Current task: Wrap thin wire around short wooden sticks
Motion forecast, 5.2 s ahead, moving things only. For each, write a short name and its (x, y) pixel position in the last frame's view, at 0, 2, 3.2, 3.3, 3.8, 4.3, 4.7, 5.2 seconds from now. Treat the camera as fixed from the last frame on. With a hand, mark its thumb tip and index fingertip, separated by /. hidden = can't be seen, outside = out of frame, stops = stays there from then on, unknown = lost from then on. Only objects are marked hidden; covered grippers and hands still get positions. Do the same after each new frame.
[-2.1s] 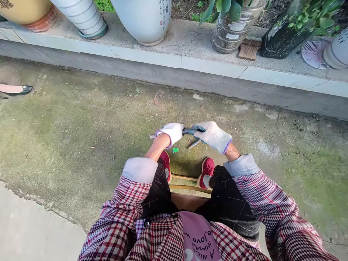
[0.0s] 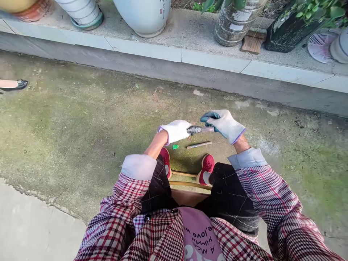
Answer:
long wooden stick wrapped with wire: (189, 130) (189, 129) (183, 130) (184, 130) (186, 132) (180, 123) (180, 110) (186, 131)
right hand: (206, 121)/(202, 121) (202, 121)/(200, 122) (203, 124)/(198, 124) (205, 121)/(201, 120) (204, 123)/(201, 124) (195, 128)/(192, 130) (195, 125)/(193, 126) (201, 121)/(201, 122)

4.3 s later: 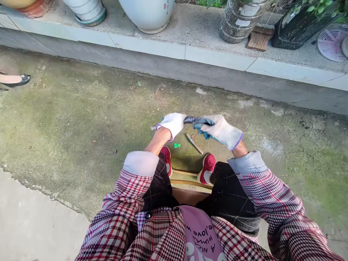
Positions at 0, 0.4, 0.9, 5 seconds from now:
long wooden stick wrapped with wire: (183, 121) (182, 108) (188, 130) (188, 113)
left hand: (182, 123)/(185, 124) (188, 115)/(191, 113) (187, 137)/(190, 136) (192, 121)/(192, 118)
right hand: (198, 127)/(195, 129) (198, 124)/(195, 125) (204, 120)/(204, 120) (202, 118)/(200, 119)

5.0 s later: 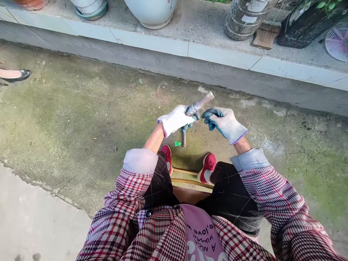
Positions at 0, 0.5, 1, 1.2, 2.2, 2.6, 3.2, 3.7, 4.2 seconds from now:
long wooden stick wrapped with wire: (190, 112) (192, 116) (194, 120) (194, 122) (183, 105) (196, 118) (194, 127) (190, 126) (191, 106)
right hand: (205, 116)/(203, 118) (209, 117)/(208, 118) (203, 122)/(201, 125) (206, 117)/(206, 118) (196, 129)/(193, 131) (209, 113)/(210, 117) (208, 118)/(208, 119) (206, 124)/(202, 126) (204, 122)/(200, 122)

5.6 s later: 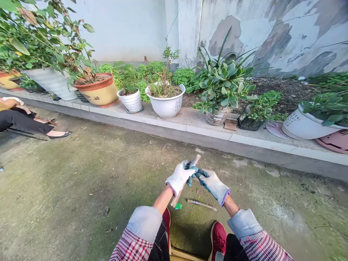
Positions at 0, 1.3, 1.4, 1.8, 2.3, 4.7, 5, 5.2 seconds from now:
long wooden stick wrapped with wire: (186, 179) (186, 177) (191, 189) (186, 174) (190, 174) (205, 169) (203, 201) (197, 176)
left hand: (198, 170)/(194, 169) (194, 169)/(194, 168) (199, 177)/(198, 176) (196, 172)/(196, 172) (191, 178)/(191, 179) (203, 187)/(200, 187) (194, 182)/(193, 183) (197, 181)/(197, 183)
right hand: (195, 175)/(198, 178) (201, 181)/(200, 184) (207, 182)/(206, 185) (201, 180)/(199, 182) (206, 172)/(202, 166) (217, 179)/(212, 171) (220, 201)/(211, 196) (214, 188)/(205, 180)

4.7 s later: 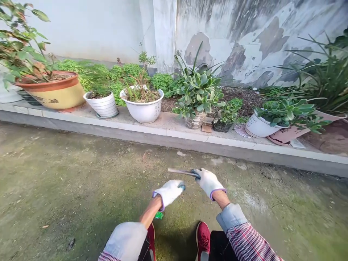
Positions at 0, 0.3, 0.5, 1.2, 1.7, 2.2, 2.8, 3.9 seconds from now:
long wooden stick wrapped with wire: (188, 173) (186, 206) (179, 182) (184, 206) (185, 175) (184, 165) (182, 208) (184, 166)
left hand: (186, 192)/(183, 193) (177, 188)/(177, 189) (180, 187)/(180, 189) (178, 188)/(179, 191) (182, 186)/(183, 189) (184, 188)/(185, 190) (178, 189)/(177, 190) (186, 190)/(185, 193)
right hand: (199, 181)/(193, 174) (202, 203)/(194, 200) (196, 191)/(188, 184) (202, 203)/(192, 199) (196, 181)/(193, 175) (193, 182)/(189, 173) (198, 205)/(189, 201) (192, 178)/(190, 171)

